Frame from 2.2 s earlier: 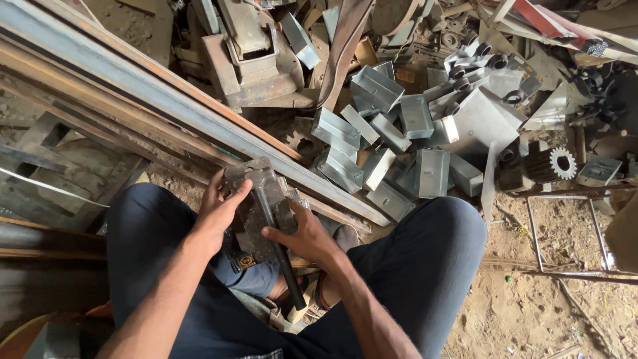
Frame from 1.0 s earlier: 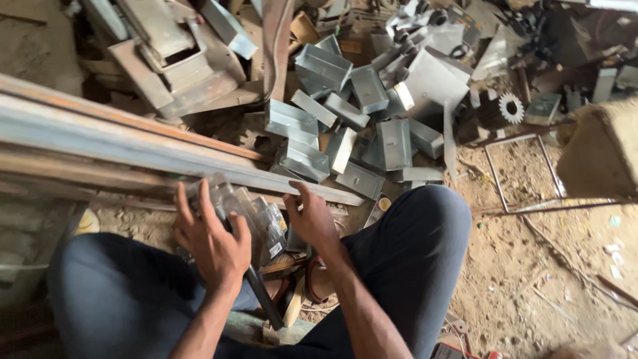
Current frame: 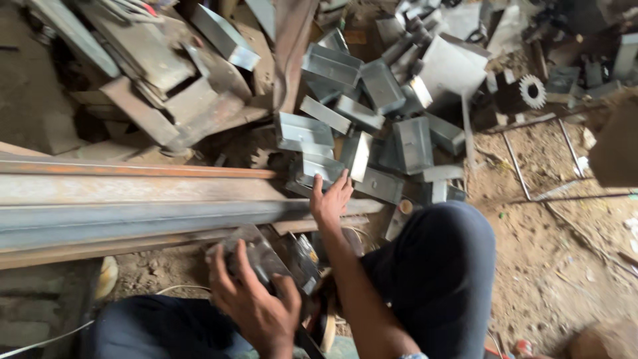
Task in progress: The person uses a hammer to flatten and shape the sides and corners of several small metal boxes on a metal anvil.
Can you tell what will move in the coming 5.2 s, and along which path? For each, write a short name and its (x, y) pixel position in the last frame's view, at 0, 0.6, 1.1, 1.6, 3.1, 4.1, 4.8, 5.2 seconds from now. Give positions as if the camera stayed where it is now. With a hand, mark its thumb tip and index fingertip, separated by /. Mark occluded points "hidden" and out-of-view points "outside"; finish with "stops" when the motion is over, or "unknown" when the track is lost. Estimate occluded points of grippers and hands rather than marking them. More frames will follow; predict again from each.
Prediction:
rectangular sheet metal box: (304, 135) (305, 137) (301, 140) (325, 117) (370, 202) (366, 195) stops
left hand: (277, 273)/(237, 242) (283, 278)/(244, 247) (289, 277)/(248, 246) (282, 279)/(240, 249) outside outside outside outside
right hand: (317, 176)/(347, 170) (286, 152)/(299, 136) (304, 144)/(299, 132) (354, 82)/(341, 86) (405, 176)/(394, 147) (405, 166)/(392, 144) (406, 167)/(395, 144) (403, 163)/(392, 142)

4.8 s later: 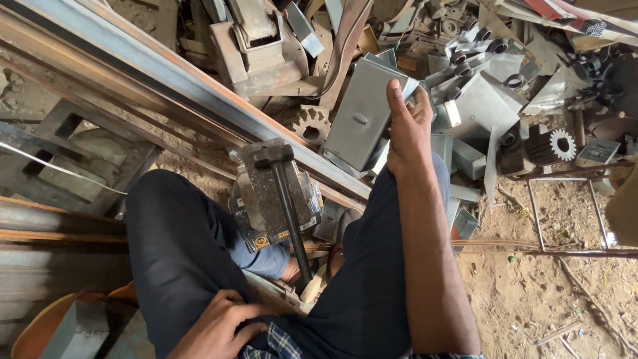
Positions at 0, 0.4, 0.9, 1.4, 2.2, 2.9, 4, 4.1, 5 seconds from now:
dark-handled hammer: (287, 203) (287, 203) (287, 203) (287, 203) (287, 203) (284, 206) (302, 183) (305, 186) (335, 181)
rectangular sheet metal box: (364, 116) (361, 113) (359, 113) (358, 113) (353, 115) (237, 213) (194, 198) (188, 208) (235, 198)
left hand: (263, 332)/(273, 314) (267, 333)/(271, 307) (257, 347)/(256, 345) (287, 332)/(278, 298) (261, 245)/(258, 228) (247, 228)/(238, 216) (211, 236)/(200, 227) (199, 239)/(196, 239) (226, 231)/(231, 224)
right hand: (394, 81)/(395, 78) (392, 77)/(393, 74) (389, 78)/(387, 75) (386, 79)/(387, 75) (397, 78)/(368, 82) (279, 167)/(287, 149) (292, 178)/(287, 152) (300, 173)/(299, 165) (332, 160)/(332, 162)

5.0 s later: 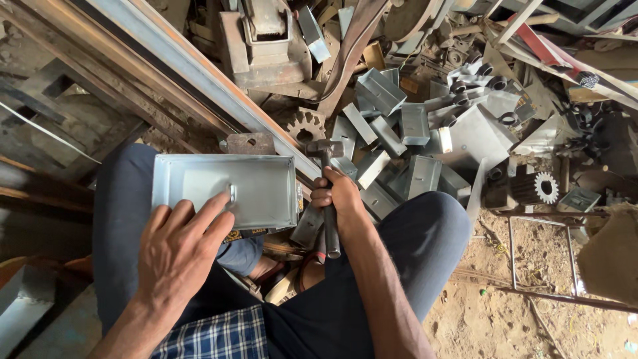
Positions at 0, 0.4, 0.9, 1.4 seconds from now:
rectangular sheet metal box: (225, 191) (236, 187) (256, 226) (259, 210)
left hand: (211, 223)/(218, 217) (236, 222)/(231, 208) (229, 213)/(259, 217) (233, 196)/(265, 212)
right hand: (328, 168)/(327, 171) (328, 159)/(319, 166) (327, 160)/(311, 168) (301, 184)/(302, 178)

